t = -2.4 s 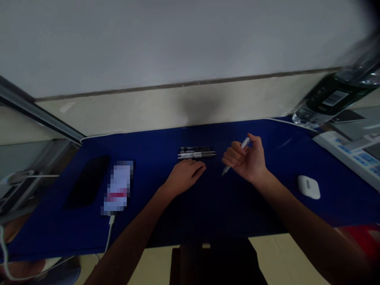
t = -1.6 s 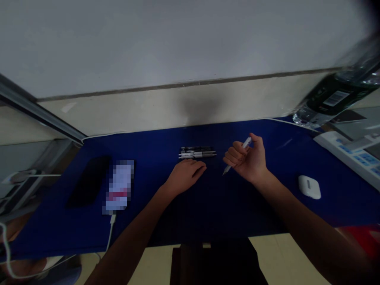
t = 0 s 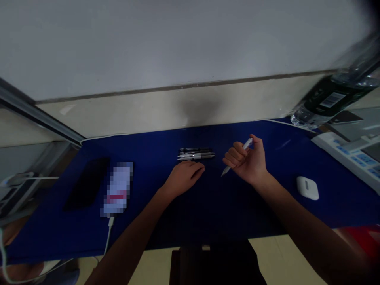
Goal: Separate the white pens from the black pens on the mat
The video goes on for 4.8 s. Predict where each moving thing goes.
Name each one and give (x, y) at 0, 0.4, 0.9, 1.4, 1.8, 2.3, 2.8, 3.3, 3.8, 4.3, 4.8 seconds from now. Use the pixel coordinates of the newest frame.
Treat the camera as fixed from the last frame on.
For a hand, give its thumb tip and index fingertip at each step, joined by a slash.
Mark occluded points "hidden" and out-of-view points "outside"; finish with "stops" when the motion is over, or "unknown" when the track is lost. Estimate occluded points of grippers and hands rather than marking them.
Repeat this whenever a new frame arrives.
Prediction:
white pen: (237, 157) (238, 155) (237, 157) (235, 159) (235, 158) (235, 158) (234, 157) (235, 154) (228, 134) (231, 140) (229, 144)
right hand: (250, 133)/(250, 154) (253, 132)/(250, 154) (250, 133)/(250, 155) (248, 135)/(249, 155) (248, 134)/(248, 153) (248, 135)/(248, 154) (248, 132)/(246, 154) (234, 135)/(230, 142) (236, 137)/(234, 136) (234, 143)/(236, 146) (228, 147)/(230, 150)

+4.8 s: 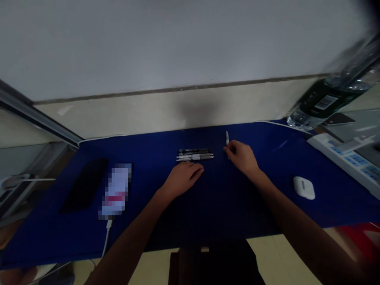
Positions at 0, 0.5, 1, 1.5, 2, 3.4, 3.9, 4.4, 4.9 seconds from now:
white pen barrel with dark clicker: (188, 159) (188, 159) (188, 159) (188, 159) (193, 158) (197, 162) (195, 158) (198, 158) (199, 163)
left hand: (203, 170)/(204, 170) (202, 170)/(204, 171) (203, 171)/(204, 171) (198, 166)/(198, 166) (193, 162)/(194, 159) (198, 164)/(197, 162) (195, 160)/(193, 157) (192, 158)/(193, 161) (199, 166)/(200, 161)
right hand: (226, 148)/(228, 151) (225, 149)/(224, 147) (225, 150)/(224, 147) (223, 149)/(224, 146) (226, 145)/(225, 143) (210, 163)/(208, 158) (215, 156)/(212, 156) (215, 160)/(210, 157) (211, 163)/(207, 160)

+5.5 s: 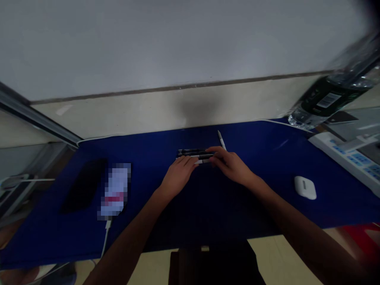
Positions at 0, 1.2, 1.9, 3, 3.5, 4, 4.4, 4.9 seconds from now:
white pen barrel with dark clicker: (198, 162) (194, 165) (186, 163) (187, 162) (188, 164) (186, 161) stops
gray pen grip section: (207, 161) (206, 163) (227, 149) (216, 149) (219, 145) stops
left hand: (197, 165)/(199, 161) (199, 165)/(196, 166) (191, 161)/(186, 170) (192, 159)/(185, 169) (197, 162)/(188, 169) (191, 160)/(186, 166) stops
right hand: (212, 159)/(206, 152) (210, 162)/(204, 149) (228, 140)/(225, 137) (218, 148)/(215, 152) (211, 158)/(213, 165) (214, 154)/(214, 156) (212, 156)/(212, 156) (212, 157)/(212, 156)

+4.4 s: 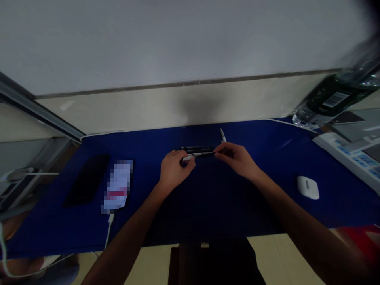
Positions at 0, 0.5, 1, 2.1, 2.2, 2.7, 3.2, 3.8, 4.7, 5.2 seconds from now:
right hand: (215, 154)/(214, 153) (215, 154)/(215, 154) (216, 152)/(216, 155) (217, 150)/(217, 158) (216, 152)/(216, 155) (216, 152)/(216, 155) (215, 154)/(216, 159) (218, 150)/(216, 159) (218, 150)/(220, 163) (216, 152)/(215, 153)

